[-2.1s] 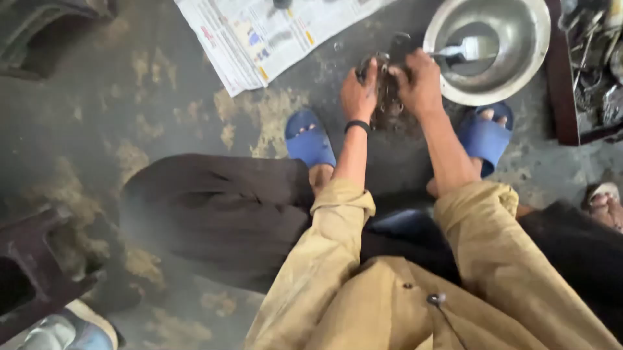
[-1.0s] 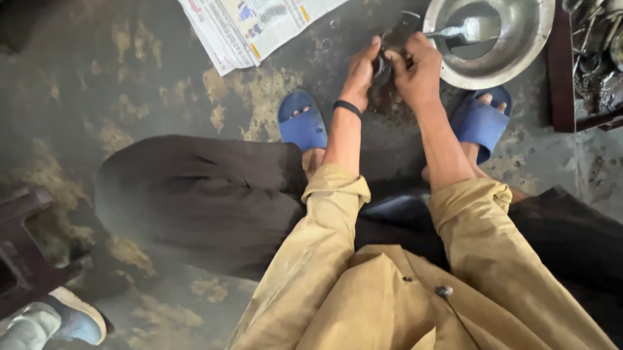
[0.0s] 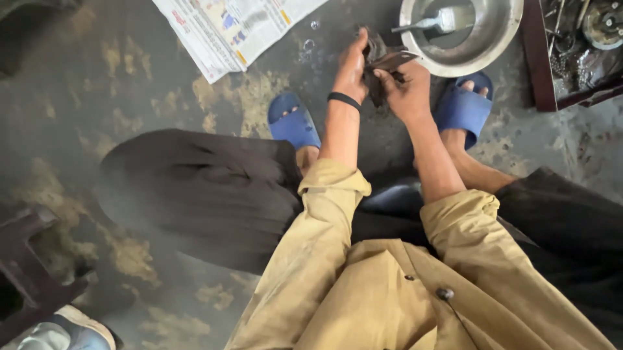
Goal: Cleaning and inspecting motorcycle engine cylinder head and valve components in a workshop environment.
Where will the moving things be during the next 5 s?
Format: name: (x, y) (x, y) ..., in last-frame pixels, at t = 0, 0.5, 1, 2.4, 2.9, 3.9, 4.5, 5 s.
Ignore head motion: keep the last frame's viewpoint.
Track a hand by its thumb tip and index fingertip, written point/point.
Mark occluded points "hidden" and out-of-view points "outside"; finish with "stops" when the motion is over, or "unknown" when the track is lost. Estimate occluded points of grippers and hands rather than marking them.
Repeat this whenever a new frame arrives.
flat steel scraper blade: (392, 60) (386, 61) (390, 49) (406, 56) (424, 33) (399, 39) (405, 31) (401, 34)
left hand: (363, 31)/(374, 41) (374, 31)/(377, 36) (375, 30)/(378, 33) (390, 32)/(394, 35) (379, 33)/(386, 41) (382, 40)/(388, 44) (377, 42)/(386, 47) (372, 41)/(381, 46)
right hand: (378, 72)/(380, 66) (381, 77)/(385, 72) (383, 68)/(392, 67) (387, 72)/(392, 68) (398, 47)/(400, 46) (389, 52)/(394, 50) (378, 60)/(382, 59) (387, 57)/(389, 55)

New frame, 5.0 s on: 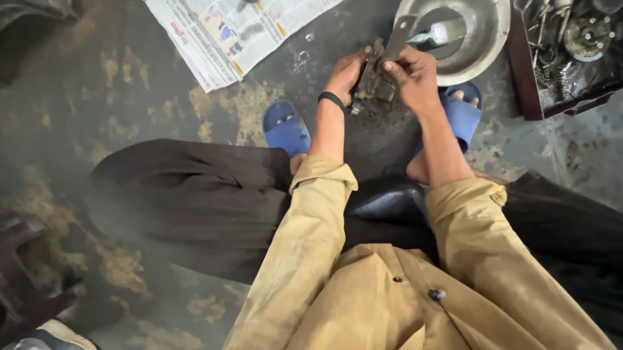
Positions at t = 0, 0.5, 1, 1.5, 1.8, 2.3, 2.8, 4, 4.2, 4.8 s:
grimy metal cylinder head cover: (375, 76) (362, 82) (361, 73) (359, 76) (358, 76) (354, 80) (358, 78) (356, 85) (354, 77) (357, 83)
flat steel scraper blade: (397, 41) (367, 63) (404, 34) (426, 38) (430, 65) (391, 111) (368, 106) (368, 109) (364, 104) (374, 109)
left hand: (368, 48)/(377, 53) (359, 57)/(367, 63) (353, 35)/(363, 47) (352, 47)/(361, 52) (349, 47)/(357, 52) (345, 48)/(355, 52) (347, 44)/(356, 53) (342, 47)/(339, 63) (341, 44)/(341, 64) (344, 45)/(349, 69)
right hand: (383, 63)/(385, 61) (373, 73)/(377, 68) (383, 56)/(387, 59) (414, 56)/(427, 50) (416, 62)/(421, 53) (392, 98)/(382, 84) (360, 106)/(362, 87) (360, 114)/(352, 96) (356, 111)/(354, 93) (372, 104)/(374, 90)

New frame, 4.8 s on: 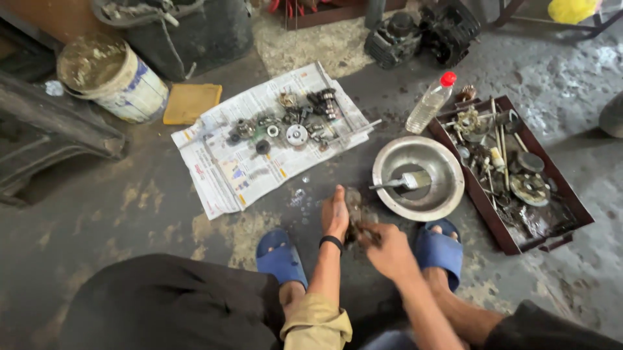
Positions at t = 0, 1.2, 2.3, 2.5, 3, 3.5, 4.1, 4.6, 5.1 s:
grimy metal cylinder head cover: (353, 214) (362, 213) (342, 205) (344, 203) (345, 205) (344, 208) (346, 207) (345, 210) (348, 205)
flat steel scraper blade: (369, 235) (371, 223) (354, 224) (353, 218) (356, 214) (354, 216) (357, 215) (356, 222) (362, 219)
left hand: (342, 187)/(346, 203) (352, 190)/(355, 201) (338, 176)/(348, 187) (338, 176)/(345, 183) (342, 179)/(349, 186) (341, 180)/(348, 186) (335, 181)/(341, 185) stops
right hand: (367, 231)/(367, 220) (364, 218)/(368, 208) (354, 229)/(352, 219) (354, 229)/(348, 216) (360, 228)/(351, 219) (358, 227)/(347, 217) (354, 227)/(347, 217) (357, 223)/(353, 214) (359, 222)/(357, 209)

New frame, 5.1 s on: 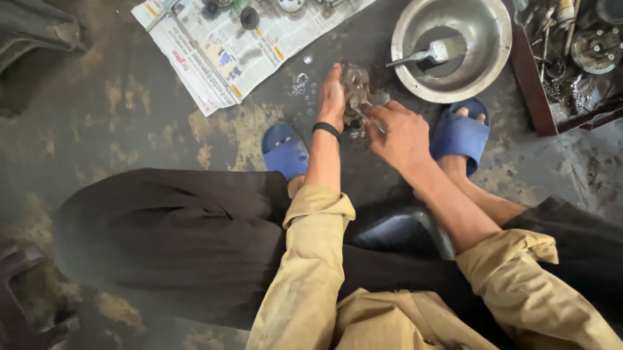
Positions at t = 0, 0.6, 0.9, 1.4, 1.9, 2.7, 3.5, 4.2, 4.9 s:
grimy metal cylinder head cover: (356, 97) (366, 101) (367, 107) (362, 101) (358, 106) (351, 133) (338, 118) (338, 117) (336, 125)
flat steel scraper blade: (373, 117) (381, 117) (390, 127) (379, 126) (407, 121) (376, 165) (377, 155) (370, 136) (367, 141)
left hand: (336, 63)/(346, 68) (351, 62)/(373, 76) (355, 78)/(357, 83) (343, 87)/(342, 92) (371, 113)/(351, 101) (362, 123)/(347, 120) (340, 113)/(328, 112) (342, 116)/(333, 117) (340, 125)/(338, 128)
right hand: (370, 121)/(367, 105) (374, 116)/(375, 100) (381, 129)/(383, 114) (374, 129)/(377, 120) (406, 125)/(403, 123) (371, 176)/(366, 164) (368, 155)/(373, 148) (369, 146)/(372, 144) (364, 140)/(368, 137)

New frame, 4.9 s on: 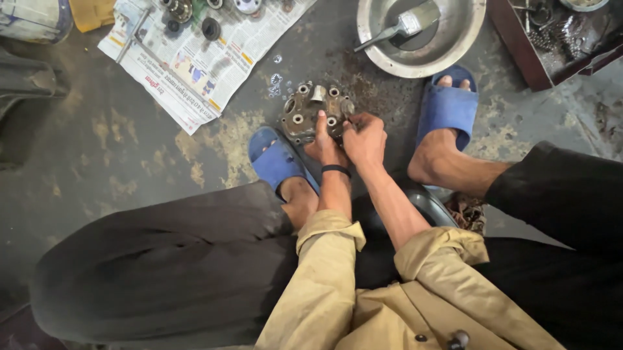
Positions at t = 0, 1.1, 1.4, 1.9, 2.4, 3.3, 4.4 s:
grimy metal cylinder head cover: (317, 112) (315, 112) (299, 107) (301, 103) (310, 110) (304, 107) (310, 100)
flat steel scraper blade: (350, 122) (359, 127) (356, 125) (342, 123) (342, 126) (328, 123) (327, 122)
left hand: (321, 112)/(321, 115) (312, 113)/(311, 115) (283, 89)/(277, 101) (282, 86)/(282, 89) (297, 85)/(296, 89) (308, 85)/(296, 92) (322, 89)/(297, 88)
right hand: (346, 122)/(351, 118) (356, 126)/(363, 119) (350, 133)/(352, 118) (338, 129)/(338, 117) (346, 132)/(337, 121) (344, 135)/(325, 128) (340, 124)/(331, 124)

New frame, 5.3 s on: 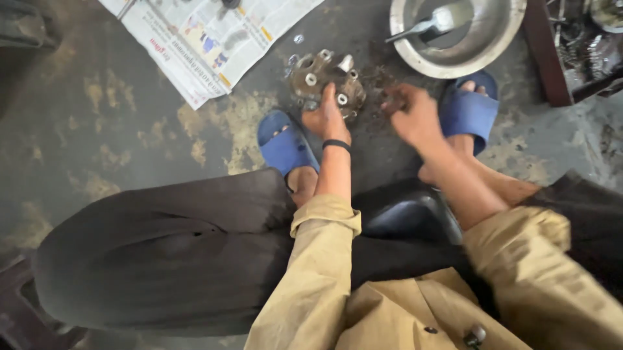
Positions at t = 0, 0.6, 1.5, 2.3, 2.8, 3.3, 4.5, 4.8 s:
grimy metal cylinder head cover: (327, 86) (339, 100) (341, 102) (342, 106) (349, 101) (347, 106) (348, 104) (346, 111)
flat steel scraper blade: (391, 103) (373, 110) (362, 106) (366, 124) (377, 115) (371, 105) (372, 117) (374, 133)
left hand: (331, 85)/(320, 84) (341, 108)/(344, 112) (345, 117)/(343, 115) (345, 117)/(345, 117) (353, 111)/(358, 117) (355, 118)/(360, 115) (350, 120)/(359, 119) (350, 121)/(358, 117)
right hand: (387, 107)/(390, 92) (373, 111)/(376, 107) (367, 109)/(367, 104) (364, 128)/(362, 115) (368, 113)/(372, 109) (367, 106)/(372, 101) (367, 113)/(369, 110) (367, 130)/(373, 124)

